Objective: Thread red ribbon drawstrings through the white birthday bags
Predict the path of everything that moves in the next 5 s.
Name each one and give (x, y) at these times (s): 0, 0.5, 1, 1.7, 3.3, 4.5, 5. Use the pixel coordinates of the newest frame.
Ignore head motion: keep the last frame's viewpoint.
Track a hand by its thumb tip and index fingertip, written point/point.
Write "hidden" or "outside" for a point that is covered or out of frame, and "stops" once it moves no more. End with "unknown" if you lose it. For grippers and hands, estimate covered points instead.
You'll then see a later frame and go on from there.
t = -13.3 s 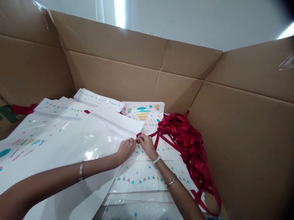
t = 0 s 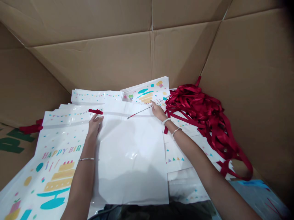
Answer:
left hand: (104, 117)/(101, 113) (100, 113)/(100, 114) (93, 110)/(97, 111) (94, 111)/(94, 110) unknown
right hand: (154, 107)/(151, 102) (157, 112)/(160, 116) (157, 113)/(160, 113) (158, 112)/(160, 114) (158, 113)/(160, 114) (157, 114)/(160, 115) (157, 116)/(161, 117)

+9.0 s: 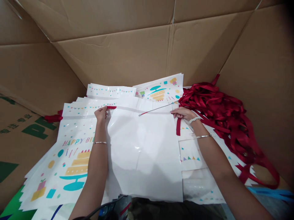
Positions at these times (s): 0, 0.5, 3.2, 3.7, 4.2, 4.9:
white plastic birthday bag: (145, 148) (144, 147) (154, 147) stops
long red satin ribbon: hidden hidden (156, 109) (103, 113) (82, 134) (81, 137)
left hand: (107, 107)/(107, 109) (105, 106)/(107, 109) (133, 118)/(129, 122) unknown

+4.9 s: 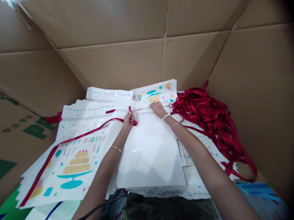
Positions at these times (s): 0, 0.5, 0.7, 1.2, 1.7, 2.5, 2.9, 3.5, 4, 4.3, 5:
thin metal threading rod: (155, 107) (157, 117) (159, 136) (160, 137) (161, 138) (163, 135) (163, 132) (163, 130) (161, 134) (163, 134) (175, 136)
long red satin ribbon: (80, 136) (78, 137) (78, 138) (81, 135) (82, 135) (81, 136) (81, 135) (82, 137) (82, 141) (83, 141) (88, 143)
right hand: (152, 106)/(150, 108) (144, 94)/(143, 97) (146, 118)/(146, 120) (146, 124)/(145, 126) (146, 125)/(145, 126) (145, 125)/(145, 128) (146, 124)/(145, 126) (147, 122)/(146, 125) (144, 124)/(143, 123) (137, 117)/(139, 118) (144, 111)/(147, 112)

